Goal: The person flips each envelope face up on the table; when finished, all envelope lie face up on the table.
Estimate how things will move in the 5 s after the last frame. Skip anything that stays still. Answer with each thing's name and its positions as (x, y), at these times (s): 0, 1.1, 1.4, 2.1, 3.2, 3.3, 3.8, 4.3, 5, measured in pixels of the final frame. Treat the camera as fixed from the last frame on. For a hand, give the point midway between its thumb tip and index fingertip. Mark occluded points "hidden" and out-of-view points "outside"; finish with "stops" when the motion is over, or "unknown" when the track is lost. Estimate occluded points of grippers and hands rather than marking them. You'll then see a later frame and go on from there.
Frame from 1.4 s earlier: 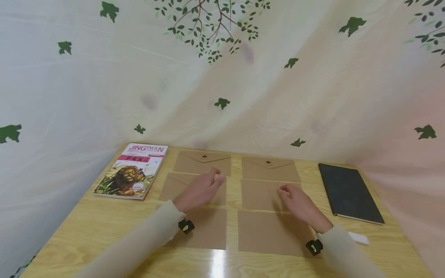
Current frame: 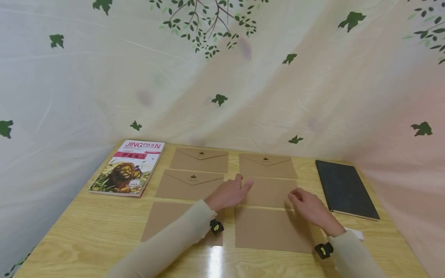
brown paper envelope: (270, 192) (270, 192) (270, 191) (269, 188) (268, 181) (268, 178) (266, 172) (264, 170) (272, 170)
left hand: (247, 179) (245, 177) (245, 176) (244, 171) (240, 154) (240, 152) (243, 144) (253, 146) (268, 154)
right hand: (289, 195) (295, 190) (298, 194) (298, 189) (292, 185) (291, 184) (284, 180) (276, 179) (283, 165)

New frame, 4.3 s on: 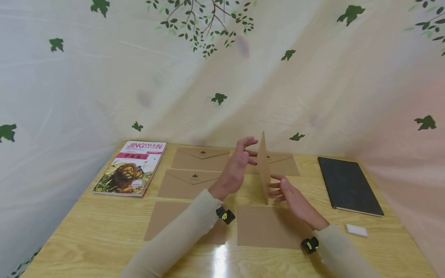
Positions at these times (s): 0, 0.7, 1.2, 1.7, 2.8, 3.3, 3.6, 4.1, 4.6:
brown paper envelope: (264, 168) (271, 168) (279, 167) (293, 171) (286, 181) (279, 188) (276, 190) stops
left hand: (252, 144) (267, 152) (280, 162) (281, 171) (266, 172) (260, 172) (258, 172) (256, 170) (210, 163)
right hand: (277, 177) (283, 162) (300, 153) (327, 146) (319, 168) (315, 174) (308, 178) (306, 180) (294, 178)

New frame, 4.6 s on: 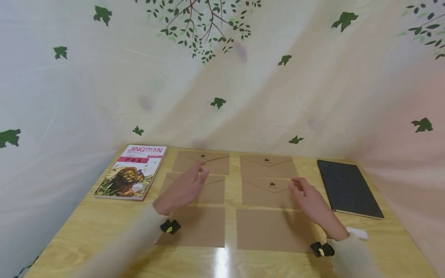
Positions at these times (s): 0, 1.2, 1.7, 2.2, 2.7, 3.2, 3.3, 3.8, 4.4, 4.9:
brown paper envelope: (189, 226) (189, 226) (189, 226) (189, 226) (185, 223) (186, 224) (185, 223) (182, 217) (178, 211) (192, 210)
left hand: (209, 166) (153, 198) (155, 200) (156, 201) (157, 201) (154, 198) (154, 197) (150, 187) (161, 181) (186, 187)
right hand: (292, 181) (211, 247) (208, 253) (208, 253) (207, 254) (208, 252) (209, 250) (205, 224) (198, 209) (218, 190)

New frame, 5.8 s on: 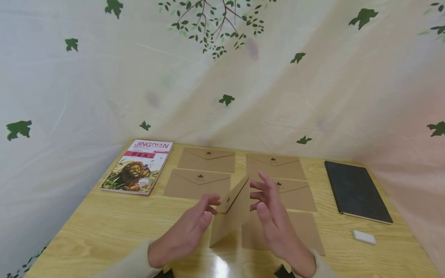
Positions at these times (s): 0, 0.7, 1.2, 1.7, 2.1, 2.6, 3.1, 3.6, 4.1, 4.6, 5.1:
brown paper envelope: (232, 212) (220, 225) (193, 223) stops
brown paper envelope: (296, 231) (296, 231) (296, 231) (296, 231) (296, 231) (296, 231) (296, 231) (296, 231) (284, 231) stops
left hand: (217, 205) (197, 214) (178, 205) (179, 203) (184, 199) (215, 201) (237, 207) (248, 210) stops
right hand: (259, 186) (250, 204) (223, 211) (219, 223) (232, 217) (283, 206) (302, 213) (303, 223) (304, 221) (309, 225) (310, 226)

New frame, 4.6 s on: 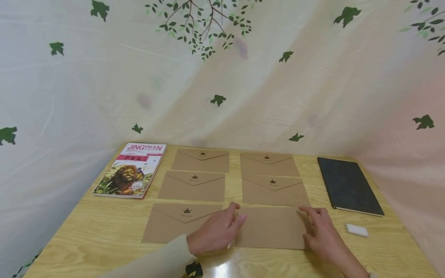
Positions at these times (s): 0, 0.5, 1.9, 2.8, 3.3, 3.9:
brown paper envelope: (271, 227) (272, 227) (265, 208) (267, 211) (294, 219) (289, 227)
left hand: (244, 211) (244, 209) (238, 185) (254, 201) (266, 219) (266, 227)
right hand: (302, 222) (304, 222) (280, 206) (288, 198) (326, 194) (324, 207)

